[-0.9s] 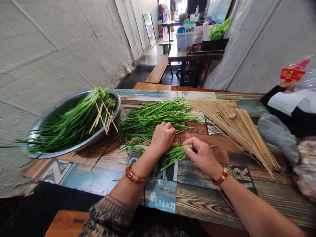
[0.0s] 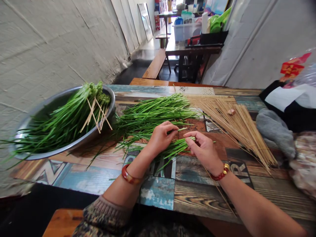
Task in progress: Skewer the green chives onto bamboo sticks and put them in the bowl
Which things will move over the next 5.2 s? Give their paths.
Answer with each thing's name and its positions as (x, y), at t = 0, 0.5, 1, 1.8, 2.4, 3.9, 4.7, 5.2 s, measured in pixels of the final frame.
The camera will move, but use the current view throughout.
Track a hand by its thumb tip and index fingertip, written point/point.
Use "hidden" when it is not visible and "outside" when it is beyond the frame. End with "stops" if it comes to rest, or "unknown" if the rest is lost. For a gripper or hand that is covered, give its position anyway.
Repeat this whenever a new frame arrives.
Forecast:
bamboo skewer threaded with green chives: (177, 147) (177, 147) (178, 147) (179, 147) (179, 146) (177, 148) (174, 153) (175, 151)
left hand: (177, 131)/(180, 132) (178, 131)/(180, 132) (183, 134)/(184, 137) (182, 135)/(184, 138) (182, 137)/(183, 141) (184, 141)/(180, 147) (174, 136)/(174, 137) (171, 137)/(173, 137)
right hand: (186, 139)/(184, 138) (186, 138)/(183, 136) (186, 139)/(184, 137) (186, 139)/(185, 137) (187, 139)/(187, 134) (183, 140)/(183, 138) (181, 149)/(182, 148) (182, 145)/(183, 146)

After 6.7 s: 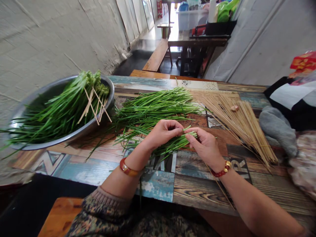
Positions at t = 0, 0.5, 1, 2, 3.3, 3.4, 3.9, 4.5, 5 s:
bamboo skewer threaded with green chives: (177, 143) (177, 143) (177, 143) (177, 143) (177, 144) (177, 144) (171, 131) (172, 133) (178, 134)
left hand: (185, 131)/(184, 134) (185, 130)/(182, 134) (185, 131)/(182, 135) (185, 133)/(182, 136) (188, 135)/(184, 139) (189, 134)/(185, 138) (178, 124)/(174, 124) (182, 127)/(182, 135) (187, 132)/(183, 139)
right hand: (187, 135)/(184, 133) (187, 136)/(185, 133) (187, 135)/(185, 134) (186, 136)/(185, 134) (187, 136)/(191, 132) (187, 135)/(191, 131) (188, 135)/(185, 132) (191, 135)/(188, 140) (188, 134)/(187, 141)

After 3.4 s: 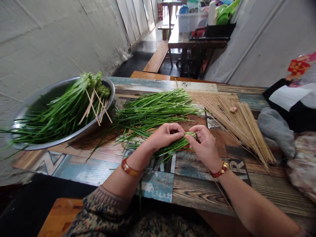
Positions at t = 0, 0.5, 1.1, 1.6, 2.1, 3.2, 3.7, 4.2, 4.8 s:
bamboo skewer threaded with green chives: (177, 144) (170, 132) (171, 134) (178, 134) (178, 143) (183, 135) (181, 137) (180, 140) (181, 141)
left hand: (188, 135)/(184, 139) (178, 125)/(174, 125) (181, 127)/(181, 135) (186, 133)/(182, 140) (187, 138)/(184, 139) (185, 118)/(186, 120) (188, 124)/(186, 122) (188, 125)/(186, 128) (187, 126)/(186, 128)
right hand: (187, 136)/(190, 132) (187, 136)/(185, 133) (190, 136)/(187, 141) (188, 135)/(186, 141) (186, 133)/(185, 136) (192, 125)/(190, 128) (193, 127)/(188, 128) (189, 131)/(186, 129) (189, 133)/(185, 129)

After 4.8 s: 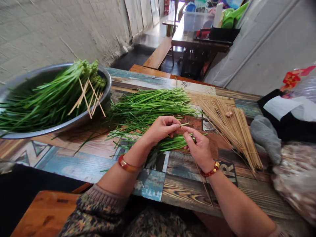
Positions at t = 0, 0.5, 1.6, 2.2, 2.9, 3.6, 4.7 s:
left hand: (183, 127)/(182, 129) (183, 127)/(181, 131) (183, 129)/(180, 133) (182, 127)/(179, 131) (183, 129)/(179, 133) (184, 131)/(184, 133) (166, 118)/(168, 119)
right hand: (185, 134)/(180, 129) (184, 134)/(181, 129) (184, 135)/(181, 132) (184, 135)/(181, 130) (185, 135)/(187, 121) (185, 134)/(186, 129) (184, 133)/(184, 134)

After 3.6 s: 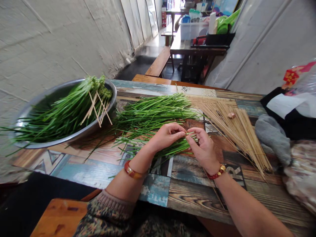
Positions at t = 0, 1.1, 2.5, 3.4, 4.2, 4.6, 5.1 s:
green chive stalk: hidden hidden (170, 126) (173, 130) (172, 131) (173, 132) hidden
left hand: (186, 134)/(187, 136) (169, 123)/(170, 124) (178, 126)/(180, 127) (184, 129)/(184, 133) (184, 131)/(183, 134) stops

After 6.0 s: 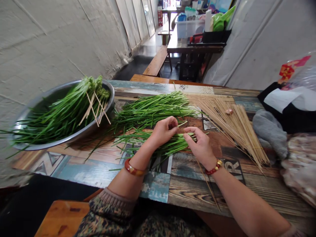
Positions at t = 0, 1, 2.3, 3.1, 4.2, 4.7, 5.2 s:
left hand: (178, 129)/(178, 128) (184, 129)/(182, 132) (182, 129)/(182, 132) (186, 131)/(184, 135) (174, 122)/(177, 122) (170, 126)/(172, 124) (168, 125)/(168, 124)

